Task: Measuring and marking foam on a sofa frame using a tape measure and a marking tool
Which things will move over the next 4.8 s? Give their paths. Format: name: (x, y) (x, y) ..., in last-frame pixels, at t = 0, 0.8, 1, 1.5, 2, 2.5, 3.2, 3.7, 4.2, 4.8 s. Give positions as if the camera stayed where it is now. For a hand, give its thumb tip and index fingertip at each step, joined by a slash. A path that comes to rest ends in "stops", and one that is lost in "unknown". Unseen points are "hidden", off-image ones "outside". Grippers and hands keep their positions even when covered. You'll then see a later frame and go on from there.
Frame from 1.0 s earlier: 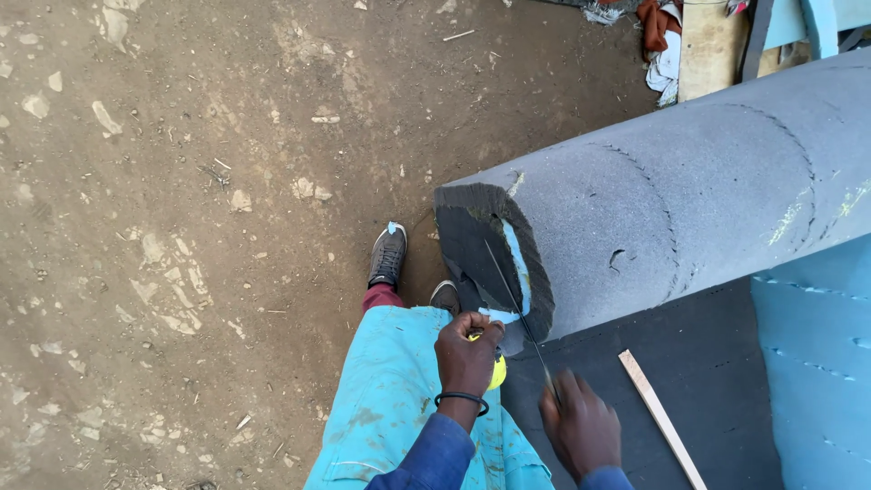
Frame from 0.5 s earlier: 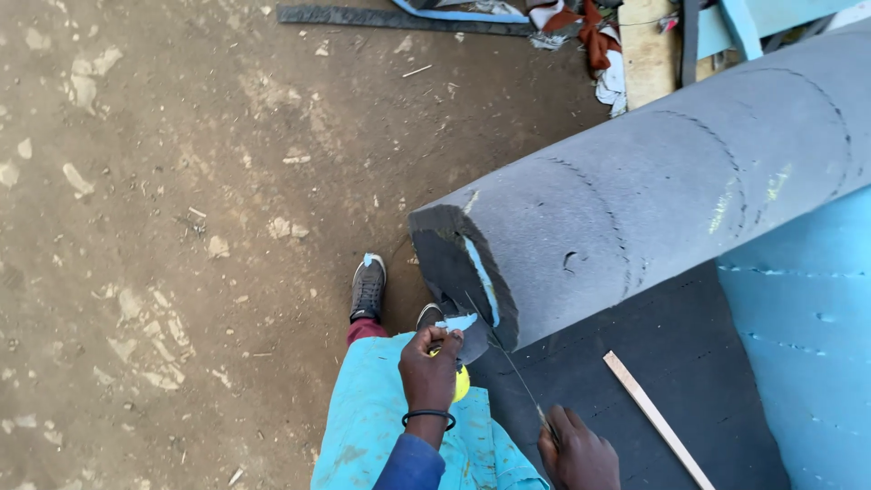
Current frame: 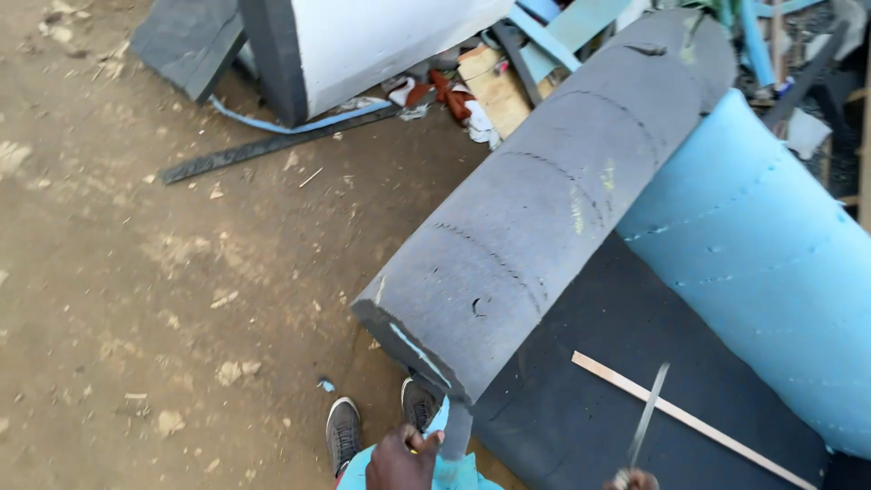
yellow tape measure: (450, 436) (459, 404) (462, 394) (475, 315) (460, 310) (456, 305) (461, 308) (446, 306) (524, 268) hidden
long metal knife blade: (646, 419) (479, 323) (584, 321) (617, 328) (530, 324) (513, 320) (514, 359) (548, 368) (539, 384) (549, 351)
small blue and grey foam offcut: (450, 425) (473, 379) (473, 379) (473, 379) (473, 379) (473, 379) (473, 379) (473, 379) (473, 379) hidden
left hand: (441, 428)/(422, 448) (495, 417)/(475, 380) (503, 402)/(490, 381) (492, 324)/(494, 324) (477, 310)/(477, 307) (473, 309)/(478, 303) (479, 312)/(476, 307) (490, 292)/(482, 294) (550, 283)/(541, 266) (559, 268)/(557, 245)
right hand: (578, 456)/(591, 453) (464, 420)/(462, 420) (534, 394)/(536, 395) (559, 360)/(553, 363) (475, 341)/(476, 368) (460, 339)/(468, 368) (445, 378)/(454, 398) (480, 352)/(480, 375) (506, 378)/(506, 381) (530, 353)/(526, 355)

